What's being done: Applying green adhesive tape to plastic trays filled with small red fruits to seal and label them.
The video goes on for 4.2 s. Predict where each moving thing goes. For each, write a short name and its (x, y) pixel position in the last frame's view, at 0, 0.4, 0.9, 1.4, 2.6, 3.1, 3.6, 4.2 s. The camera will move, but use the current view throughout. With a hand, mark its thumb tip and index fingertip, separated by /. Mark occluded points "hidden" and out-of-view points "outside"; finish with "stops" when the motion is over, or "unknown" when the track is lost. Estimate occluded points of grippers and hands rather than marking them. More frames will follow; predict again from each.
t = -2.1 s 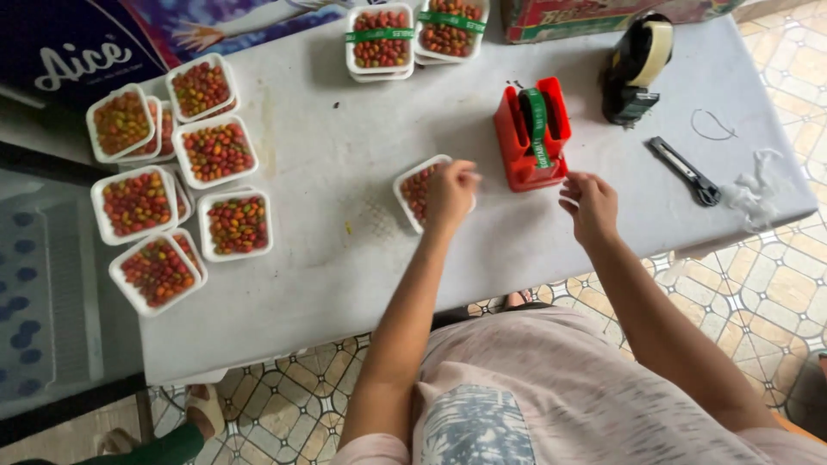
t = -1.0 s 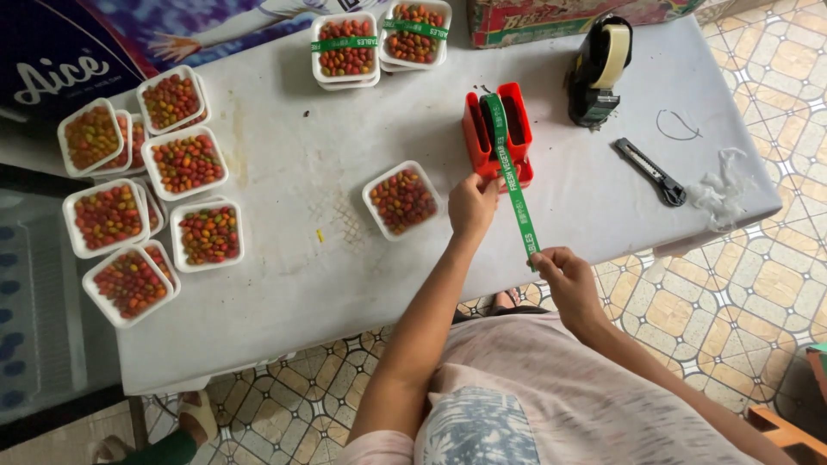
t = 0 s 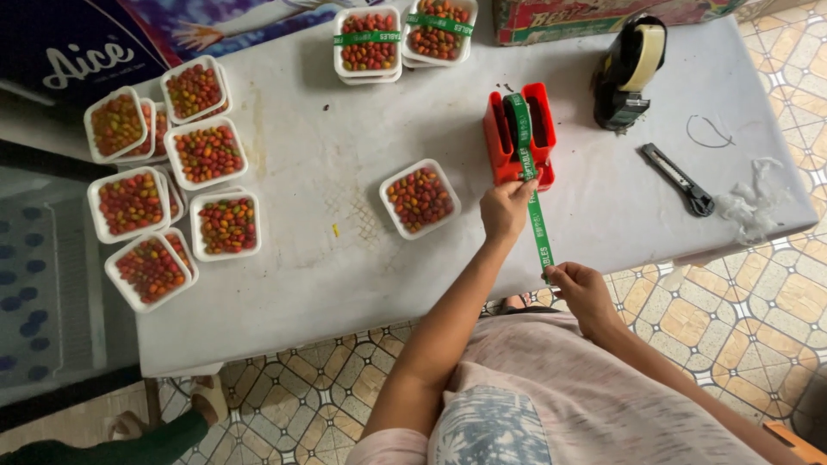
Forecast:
white tray of small red fruits: (420, 199) (420, 199) (420, 199) (420, 199) (430, 193) (421, 184) (419, 177) (432, 164)
strip of green printed tape: (539, 232) (541, 229) (525, 237) (434, 191) (437, 198) (427, 188) (422, 186) (434, 161)
left hand: (539, 183)/(531, 186) (547, 181)/(533, 186) (522, 194)/(514, 202) (414, 150)/(412, 148) (425, 154)/(416, 164) (407, 143)/(404, 159) (400, 130)/(402, 151) (396, 132)/(409, 145)
right hand: (546, 266)/(547, 281) (544, 264)/(544, 278) (533, 273)/(534, 283) (451, 223)/(452, 233) (450, 225)/(451, 234) (450, 214)/(449, 222) (441, 209)/(447, 216) (448, 206)/(453, 213)

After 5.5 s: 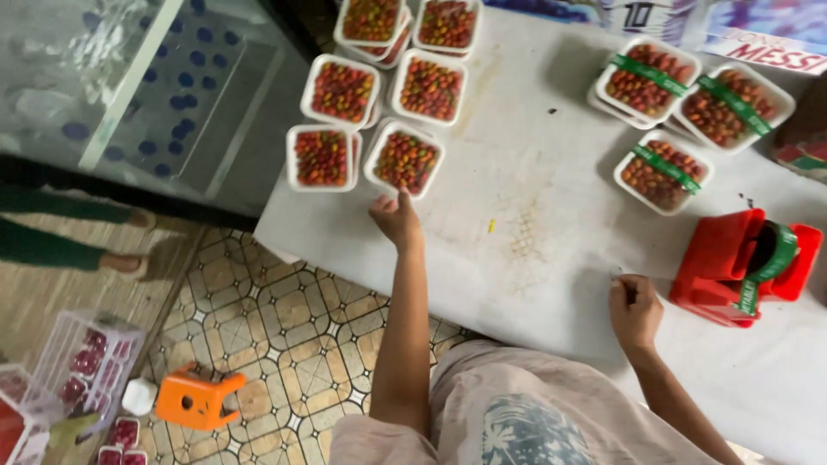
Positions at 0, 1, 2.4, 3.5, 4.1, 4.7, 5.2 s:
white tray of small red fruits: (404, 160) (583, 236) (622, 258) stops
strip of green printed tape: hidden hidden (721, 347) (687, 344) (625, 269) (609, 254) (608, 260)
left hand: (406, 190)/(385, 198) (537, 232)/(531, 226) (706, 295)/(681, 286) (724, 307)/(701, 300) (640, 227)/(639, 218) (619, 216)/(618, 190) (638, 219)/(612, 228)
right hand: (619, 282)/(621, 279) (656, 304)/(645, 304) (707, 391)/(693, 408) (666, 377)/(653, 388) (610, 308)/(599, 316) (595, 287)/(584, 294) (597, 288)/(588, 294)

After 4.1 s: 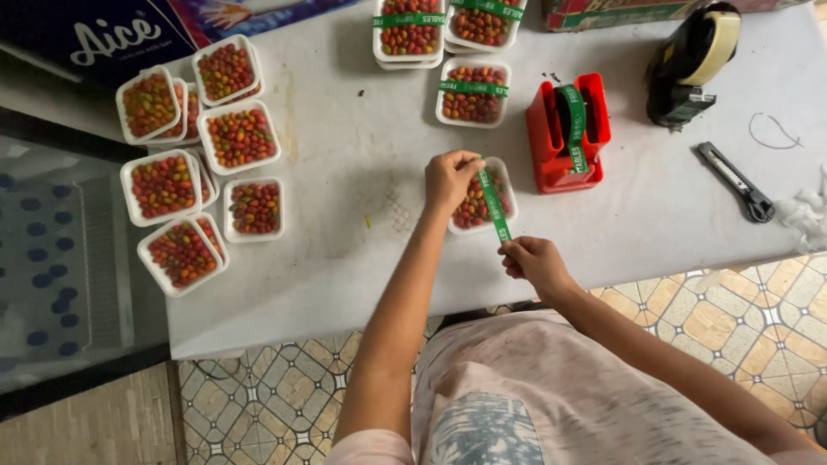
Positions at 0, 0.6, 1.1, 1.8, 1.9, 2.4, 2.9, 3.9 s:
white tray of small red fruits: (481, 198) (481, 198) (476, 200) (471, 197) (471, 199) (482, 200) (414, 114) (458, 109)
strip of green printed tape: (494, 204) (479, 197) (479, 203) (470, 205) (469, 207) (477, 210) (416, 111) (458, 105)
left hand: (484, 162)/(480, 155) (472, 160)/(457, 139) (480, 157)/(471, 174) (461, 148)/(456, 182) (459, 149)/(454, 182) (474, 147)/(472, 184) (381, 86)/(385, 106) (291, 245)/(297, 248)
right hand: (504, 243)/(501, 254) (488, 231)/(485, 241) (489, 231)/(487, 240) (489, 237)/(491, 246) (487, 239)/(494, 248) (505, 207)/(510, 214) (502, 228)/(503, 243) (508, 226)/(508, 238)

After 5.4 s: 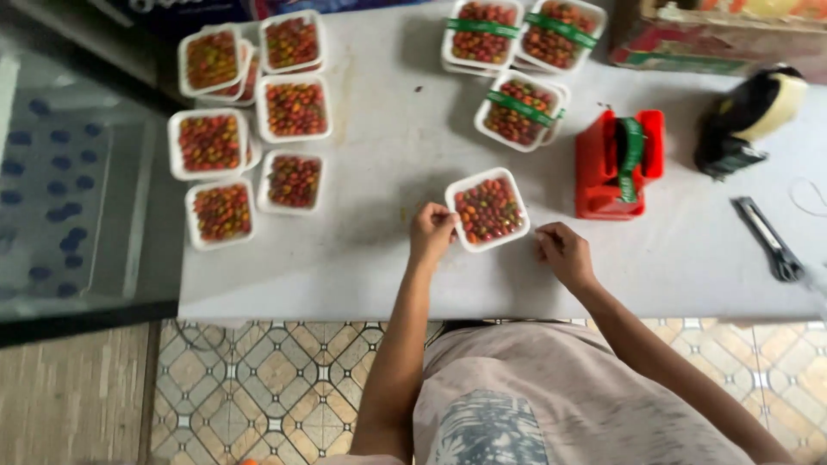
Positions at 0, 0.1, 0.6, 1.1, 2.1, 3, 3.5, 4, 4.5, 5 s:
white tray of small red fruits: (487, 209) (504, 214) (510, 203) (510, 203) (510, 203) (510, 203) (510, 203) (510, 203) (512, 203) (510, 196)
strip of green printed tape: hidden hidden hidden (630, 187) (630, 253) (603, 246) (511, 202) (510, 204) (513, 208) (511, 201)
left hand: (458, 216)/(450, 213) (473, 216)/(466, 213) (604, 207)/(596, 184) (612, 206)/(600, 195) (631, 199)/(630, 204) (606, 203)/(596, 210) (495, 164)/(491, 159) (494, 170)/(484, 152) (507, 168)/(494, 177) (500, 152)/(491, 175)
right hand: (539, 235)/(535, 234) (565, 235)/(560, 230) (628, 182)/(619, 190) (625, 210)/(620, 216) (620, 296)/(611, 302) (598, 290)/(588, 297) (524, 243)/(517, 255) (521, 241)/(514, 250) (522, 242)/(516, 248) (526, 234)/(521, 246)

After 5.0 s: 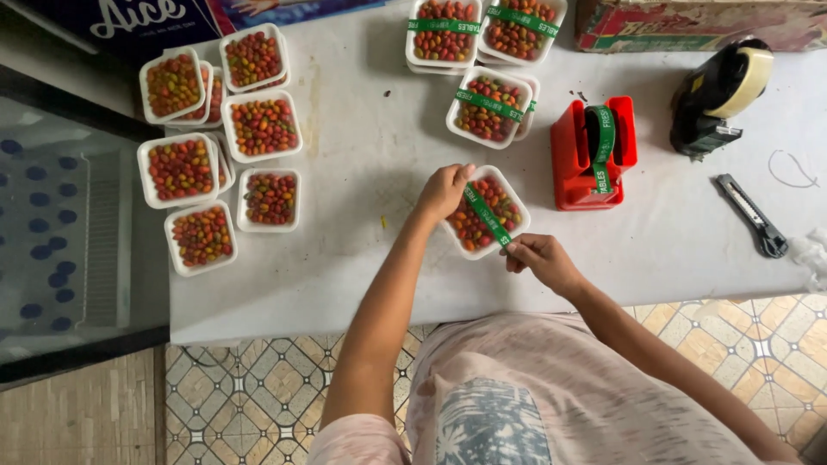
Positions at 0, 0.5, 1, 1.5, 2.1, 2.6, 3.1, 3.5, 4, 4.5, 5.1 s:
white tray of small red fruits: (485, 212) (504, 216) (501, 197) (479, 198) (408, 146) (420, 120) (415, 115) stops
white tray of small red fruits: (269, 199) (269, 199) (269, 199) (269, 199) (269, 199) (269, 199) (269, 199) (273, 208) (436, 200) (477, 200) (477, 197)
strip of green printed tape: (487, 216) (503, 224) (498, 197) (478, 196) (408, 141) (420, 116) (415, 111) stops
left hand: (473, 164)/(468, 186) (488, 162)/(487, 196) (464, 148)/(474, 159) (443, 163)/(468, 187) (386, 158)/(393, 166) (401, 130)/(402, 137) (305, 238)/(296, 252) (297, 225)/(294, 232) (426, 233)/(422, 230) (462, 208)/(445, 199) (591, 211)/(581, 199)
right hand: (506, 245)/(503, 257) (522, 237)/(522, 251) (540, 214)/(532, 213) (530, 206)/(522, 211) (481, 195)/(470, 203) (482, 221)/(473, 226) (488, 220)/(479, 226) (483, 223)/(475, 226) (553, 231)/(541, 232) (643, 206)/(635, 204) (606, 195)/(603, 195)

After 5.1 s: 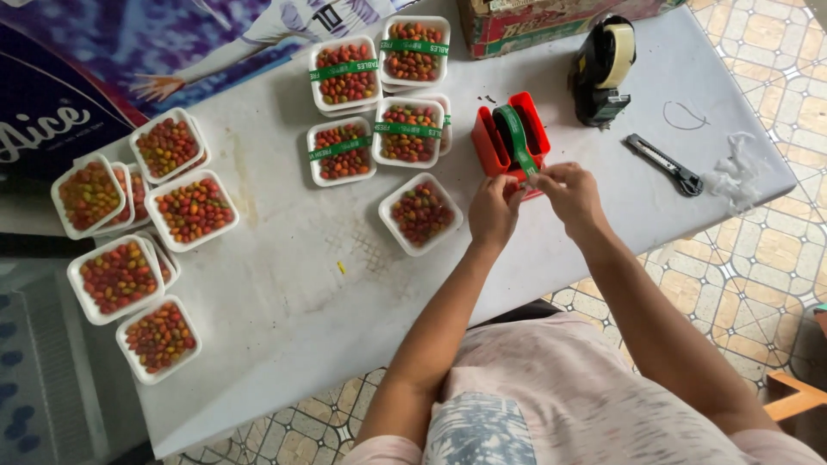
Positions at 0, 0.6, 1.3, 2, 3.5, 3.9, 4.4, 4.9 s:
white tray of small red fruits: (420, 213) (420, 213) (420, 213) (420, 213) (421, 210) (424, 214) (421, 257) (338, 151)
strip of green printed tape: (526, 161) (547, 227) (549, 239) (461, 224) (433, 217) (431, 219) (423, 265) (342, 145)
left hand: (527, 193)/(515, 185) (523, 189)/(527, 202) (536, 186)/(530, 186) (432, 191)/(422, 180) (409, 175)/(402, 189) (409, 172)/(408, 189) (419, 205)/(417, 228) (296, 148)/(305, 157)
right hand: (533, 174)/(532, 175) (569, 279)/(569, 287) (570, 295)/(572, 299) (500, 264)/(501, 270) (457, 248)/(459, 254) (450, 237)/(454, 239) (432, 266)/(440, 256) (446, 246)/(454, 262)

